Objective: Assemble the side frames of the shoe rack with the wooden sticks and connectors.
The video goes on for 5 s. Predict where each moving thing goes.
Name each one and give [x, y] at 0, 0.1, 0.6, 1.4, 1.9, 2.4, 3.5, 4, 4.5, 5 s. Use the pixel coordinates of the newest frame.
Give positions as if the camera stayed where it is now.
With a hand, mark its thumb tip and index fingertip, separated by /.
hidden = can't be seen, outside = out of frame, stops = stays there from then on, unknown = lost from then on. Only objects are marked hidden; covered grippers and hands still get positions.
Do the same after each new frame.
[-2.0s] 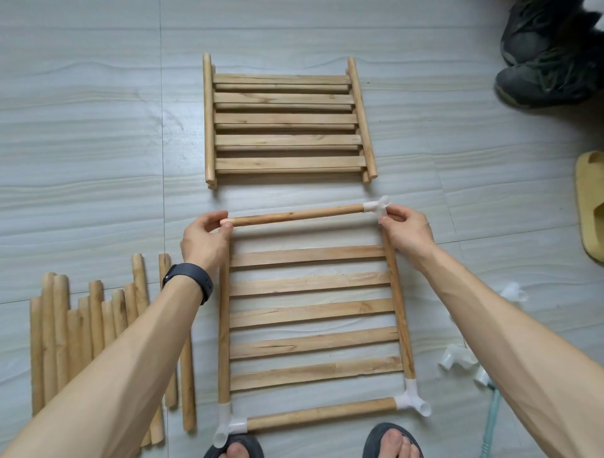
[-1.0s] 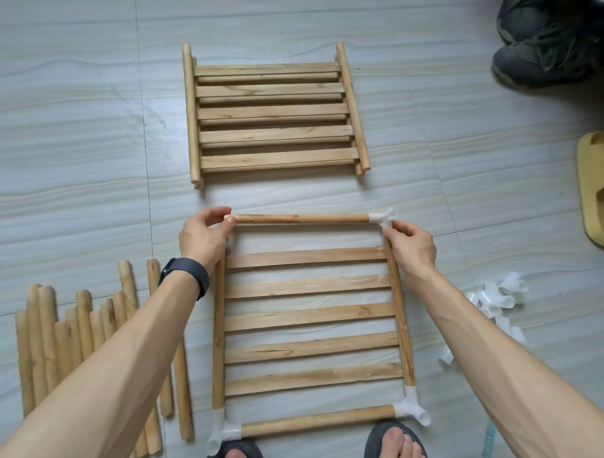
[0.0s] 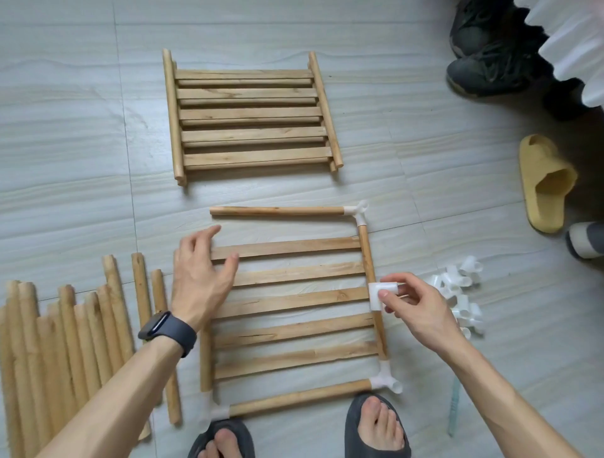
slatted wooden shelf panel: [291, 302] [291, 302] [291, 302] [301, 262] [282, 260] [274, 319] [270, 275] stops
wooden crossbar stick: [277, 212] [277, 212] [277, 212] [175, 266] [225, 323] [270, 416] [278, 415] [278, 415] [278, 415] [297, 381]
white plastic corner connector: [358, 211] [358, 211] [358, 211] [183, 160] [158, 232] [164, 406] [195, 398] stops
white plastic corner connector: [382, 296] [348, 284] [223, 222] [134, 144] [120, 262] hidden [231, 317] [335, 351] [343, 350] [371, 345]
left hand: [235, 252]/[219, 224] [285, 271]/[278, 241] [219, 228]/[224, 213] [183, 142]/[168, 139] [163, 225]/[162, 239] [192, 309]/[171, 310] [225, 300]/[242, 295] [325, 337]/[329, 328] [330, 347]/[334, 334] [314, 375]/[315, 348]
right hand: [380, 293]/[380, 284] [347, 288]/[347, 273] [366, 312]/[382, 310] [335, 168]/[326, 155] [269, 147]/[255, 141] [201, 271]/[179, 261] [348, 307]/[352, 295] [351, 352]/[344, 340] [348, 356]/[345, 334] [380, 343]/[371, 335]

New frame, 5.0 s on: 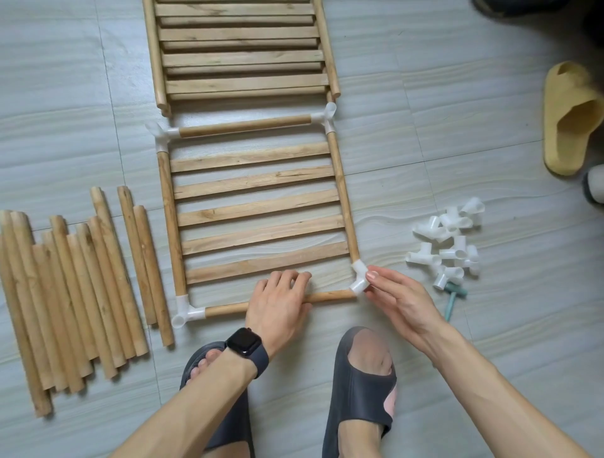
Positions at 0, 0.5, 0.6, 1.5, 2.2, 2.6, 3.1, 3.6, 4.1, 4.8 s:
slatted wooden shelf panel: [259, 207] [259, 207] [259, 207] [250, 209] [260, 199] [284, 199] [296, 197] [287, 210] [282, 231] [282, 231]
wooden crossbar stick: [281, 303] [284, 303] [285, 302] [261, 304] [264, 298] [290, 300] [302, 300] [297, 301] [292, 318] [292, 318]
white plastic corner connector: [186, 313] [186, 313] [186, 313] [186, 313] [171, 301] [199, 306] [211, 308] [204, 300] hidden hidden
white plastic corner connector: [360, 278] [372, 284] [373, 282] [344, 295] [357, 289] [388, 290] [398, 287] [377, 290] [369, 300] [369, 300]
left hand: [304, 307]/[306, 282] [306, 306]/[307, 297] [307, 304]/[308, 294] [310, 269]/[316, 238] [312, 254]/[333, 236] [335, 250]/[356, 240] [347, 249]/[367, 237] [300, 278]/[297, 249] [226, 309]/[221, 256] [225, 310]/[219, 268]
right hand: [368, 274]/[361, 270] [381, 288]/[374, 278] [383, 287]/[373, 277] [349, 290]/[346, 285] [363, 272]/[354, 275] [386, 262]/[366, 263] [396, 257]/[383, 262] [381, 265]/[365, 272] [379, 276]/[358, 232] [381, 294]/[372, 268]

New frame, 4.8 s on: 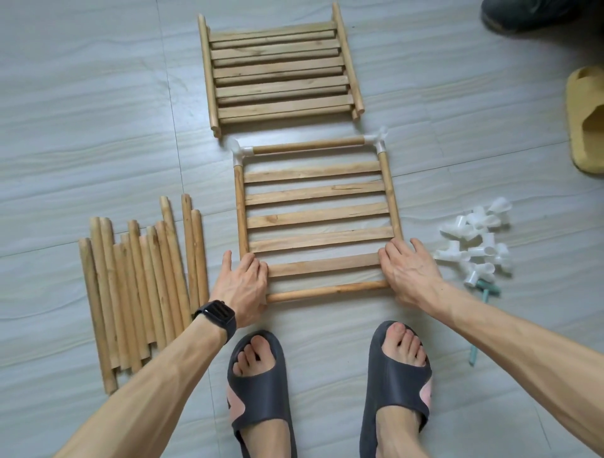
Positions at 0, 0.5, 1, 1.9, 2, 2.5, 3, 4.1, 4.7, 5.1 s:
short wooden stick: [201, 264] [201, 264] [201, 264] [201, 264] [196, 244] [264, 182] [250, 104] [200, 116] stops
short wooden stick: [191, 253] [191, 253] [191, 253] [191, 253] [191, 253] [191, 253] [191, 253] [197, 234] [349, 174] [459, 114]
left hand: [267, 300]/[261, 264] [283, 288]/[269, 276] [265, 189]/[261, 149] [206, 270]/[190, 263] [202, 270]/[192, 267] [264, 212]/[256, 204] [275, 232]/[254, 204] [206, 250]/[190, 239] [326, 217]/[310, 180] [328, 236]/[309, 197]
right hand: [411, 287]/[401, 264] [378, 281]/[376, 256] [357, 182]/[358, 139] [277, 280]/[270, 243] [283, 282]/[270, 244] [263, 163]/[267, 185] [250, 83]/[261, 101] [289, 225]/[292, 186] [356, 147]/[349, 174] [490, 84]/[469, 114]

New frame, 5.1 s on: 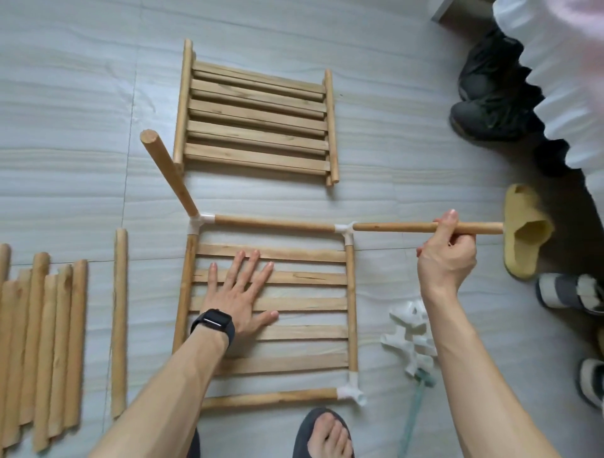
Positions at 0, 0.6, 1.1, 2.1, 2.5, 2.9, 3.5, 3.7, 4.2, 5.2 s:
short wooden stick: [428, 228] [393, 199] [373, 182] stops
long wooden stick: [120, 323] [120, 323] [120, 323] [391, 424] outside [368, 369] [106, 389] outside outside hidden
short wooden stick: [75, 344] [75, 344] [75, 344] [75, 344] [75, 344] [75, 344] [75, 344] [75, 344] [79, 341] [274, 315]
left hand: [280, 309]/[268, 260] [280, 308]/[268, 260] [273, 291]/[264, 246] [338, 379]/[335, 338] [269, 384]/[274, 339] [261, 362]/[280, 354] [116, 377]/[126, 371] outside outside [223, 334]/[219, 284]
right hand: [457, 208]/[435, 226] [394, 175]/[390, 198] [295, 270]/[313, 239] [404, 345]/[380, 372] [476, 387]/[450, 403] [400, 321]/[388, 337] [102, 324]/[125, 334] [76, 342]/[114, 324] [66, 343]/[96, 331] [268, 314]/[271, 319]

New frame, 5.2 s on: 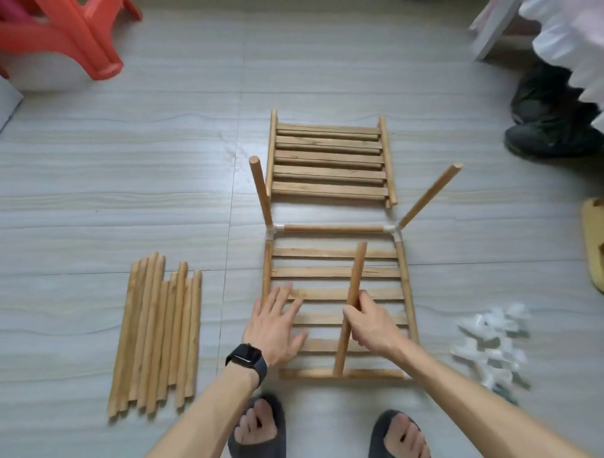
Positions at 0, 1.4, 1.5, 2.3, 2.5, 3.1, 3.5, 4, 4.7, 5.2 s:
short wooden stick: [351, 308] [483, 407] [483, 407] [473, 389] [473, 389] [473, 389] [473, 389] [473, 389] [473, 389] [479, 399]
short wooden stick: [193, 333] [193, 333] [193, 333] [193, 333] [198, 324] [293, 340] [281, 369] [263, 403] [248, 397] [253, 457]
left hand: [308, 327]/[303, 286] [351, 379]/[343, 319] [353, 381]/[344, 319] [212, 356]/[197, 347] [205, 354]/[190, 352] [257, 371]/[262, 337] [248, 370]/[268, 343] [249, 382]/[262, 345] [235, 371]/[263, 343] [319, 368]/[304, 357]
right hand: [347, 308]/[348, 312] [445, 391]/[446, 381] [444, 391]/[444, 381] [312, 349]/[314, 308] [308, 351]/[311, 309] [288, 322]/[287, 341] [278, 355]/[291, 370] [261, 386]/[285, 393] [256, 398]/[259, 376] [478, 386]/[501, 398]

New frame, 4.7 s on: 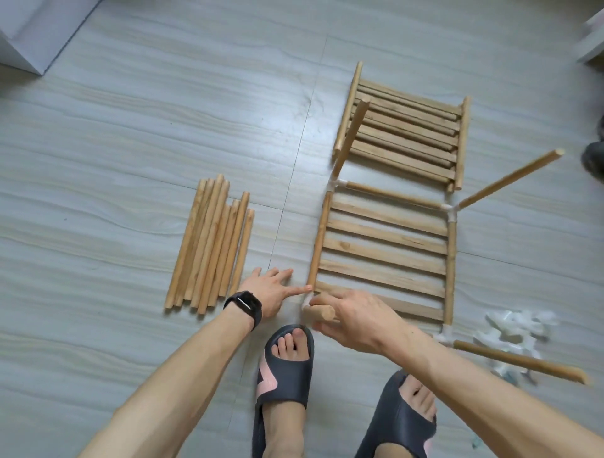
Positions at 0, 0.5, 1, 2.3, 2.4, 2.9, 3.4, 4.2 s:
short wooden stick: [521, 362] [513, 370] [499, 371] [514, 365] stops
short wooden stick: [319, 312] [348, 349] [349, 343] [386, 292] stops
white plastic corner connector: hidden hidden hidden hidden hidden hidden [522, 319] [451, 177]
left hand: [281, 297]/[309, 280] [397, 302]/[372, 293] [327, 310]/[324, 304] [383, 99]/[366, 104] [380, 98]/[362, 104] [391, 137]/[402, 114] [383, 283]/[404, 245] [447, 174]/[445, 171]
right hand: [313, 318]/[313, 303] [519, 358]/[533, 373] [507, 366]/[532, 375] [553, 157]/[547, 166] [549, 157]/[545, 166] [566, 189]/[577, 177] [518, 328]/[506, 318] [466, 169]/[445, 180]

